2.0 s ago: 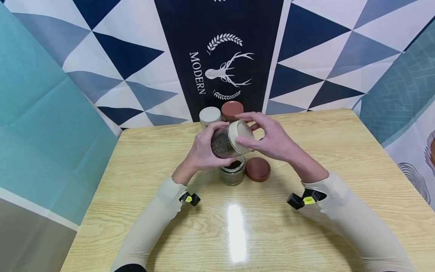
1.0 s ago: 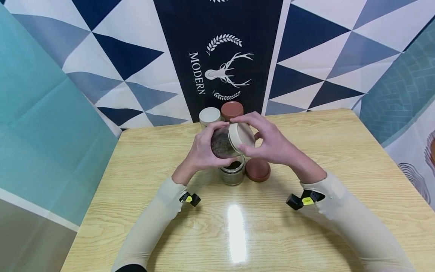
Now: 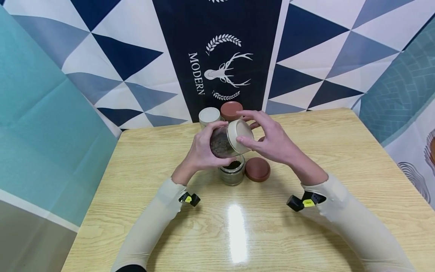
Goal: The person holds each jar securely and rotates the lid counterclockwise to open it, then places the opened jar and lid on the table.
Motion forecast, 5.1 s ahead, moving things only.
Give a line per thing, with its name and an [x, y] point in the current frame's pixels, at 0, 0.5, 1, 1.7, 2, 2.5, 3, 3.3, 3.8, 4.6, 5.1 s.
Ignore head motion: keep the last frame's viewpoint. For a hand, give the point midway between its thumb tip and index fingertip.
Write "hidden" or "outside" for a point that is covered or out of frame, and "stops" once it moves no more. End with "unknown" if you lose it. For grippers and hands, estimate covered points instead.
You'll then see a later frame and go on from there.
beige jar lid: [241, 137] [242, 137] [242, 138] [242, 138] [242, 137] [242, 137] [242, 138] [241, 138] [241, 138] [256, 133] [268, 130]
right hand: [245, 126] [241, 132] [241, 137] [240, 137] [245, 128] [242, 131] [241, 137] [244, 143] [244, 143] [257, 137] [270, 134]

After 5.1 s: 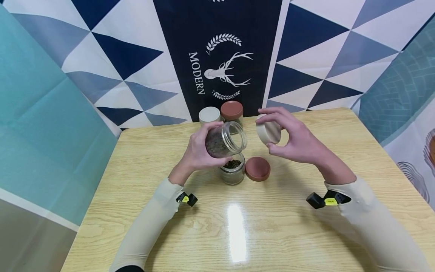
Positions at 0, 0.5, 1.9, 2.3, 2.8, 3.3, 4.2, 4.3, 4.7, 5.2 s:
beige jar lid: [268, 130] [273, 134] [280, 142] [279, 150] [278, 157] stops
right hand: [270, 134] [272, 140] [280, 146] [279, 154] [279, 161] [281, 164] [279, 165] [279, 165] stops

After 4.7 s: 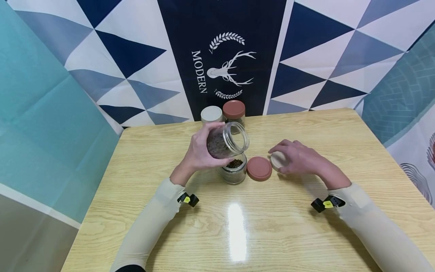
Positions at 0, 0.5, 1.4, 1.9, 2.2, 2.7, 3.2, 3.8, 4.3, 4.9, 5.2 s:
glass jar of dark tea (beige-lid jar): [227, 141] [222, 138] [204, 138] [192, 138] [188, 138] [189, 138] [189, 137] [188, 136] [194, 145] [198, 155] [198, 158]
left hand: [234, 141] [229, 139] [212, 138] [200, 138] [196, 138] [196, 138] [197, 137] [197, 136] [204, 147] [205, 156] [206, 159]

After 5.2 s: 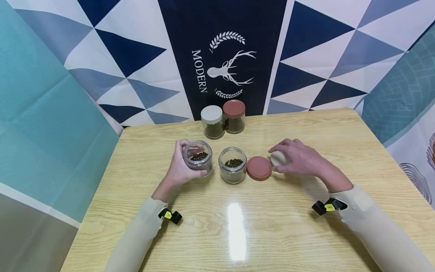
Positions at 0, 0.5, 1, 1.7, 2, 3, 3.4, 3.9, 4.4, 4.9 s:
glass jar of dark tea (beige-lid jar): [198, 158] [202, 163] [205, 165] stops
left hand: [206, 159] [209, 164] [211, 166] [211, 166] [212, 160] [207, 141] [208, 143] [209, 147] [212, 149] [212, 150]
right hand: [278, 162] [279, 161] [278, 160] [278, 161] [277, 160] [269, 147] [268, 146] [261, 134] [255, 126] [244, 115]

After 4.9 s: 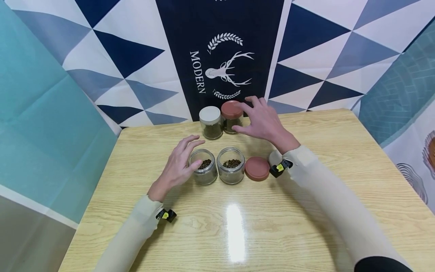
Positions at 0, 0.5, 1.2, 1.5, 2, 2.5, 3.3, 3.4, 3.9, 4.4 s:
right hand: [242, 116] [234, 111] [230, 104] [229, 108] [228, 113] [231, 117] [234, 120] [235, 120] [236, 117] [236, 112]

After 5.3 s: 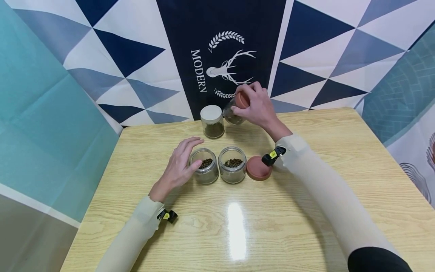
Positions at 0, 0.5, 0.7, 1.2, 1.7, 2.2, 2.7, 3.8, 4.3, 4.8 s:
glass jar with red lid: [238, 108] [236, 105] [236, 106] [236, 111] [236, 113] [236, 120] [236, 128] [234, 131] [233, 131] [230, 132]
left hand: [209, 149] [209, 150] [209, 150] [210, 150] [210, 150] [209, 150] [208, 149] [218, 131] [228, 132] [235, 133]
right hand: [242, 100] [243, 94] [244, 95] [244, 100] [245, 102] [245, 109] [246, 117] [244, 121] [243, 121] [239, 122]

